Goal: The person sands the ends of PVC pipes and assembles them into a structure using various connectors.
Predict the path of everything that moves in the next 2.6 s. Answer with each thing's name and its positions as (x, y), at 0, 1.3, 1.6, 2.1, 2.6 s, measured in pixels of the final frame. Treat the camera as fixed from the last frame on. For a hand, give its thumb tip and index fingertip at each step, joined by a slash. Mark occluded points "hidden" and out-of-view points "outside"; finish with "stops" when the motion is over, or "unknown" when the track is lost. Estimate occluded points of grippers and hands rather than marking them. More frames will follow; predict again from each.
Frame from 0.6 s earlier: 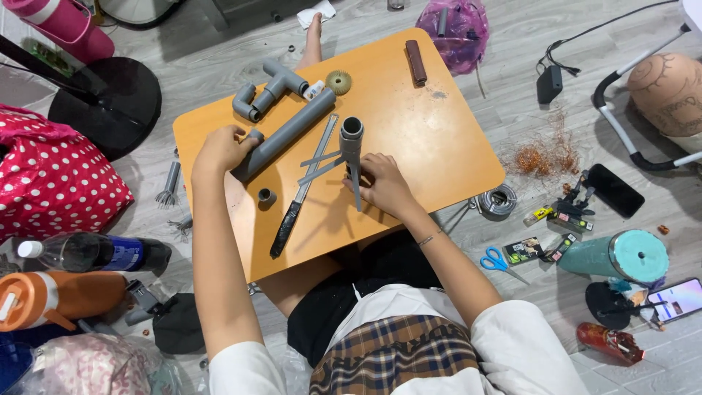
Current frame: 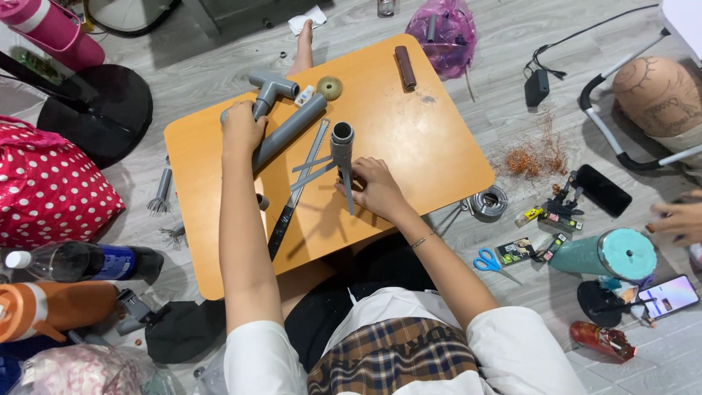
gray PVC T-connector assembly: (270, 90) (328, 109) (332, 117) (333, 119) (328, 113)
left hand: (263, 119)/(250, 108) (289, 145)/(311, 139) (287, 155)/(310, 148) (289, 157)/(314, 151) (285, 153)/(309, 150)

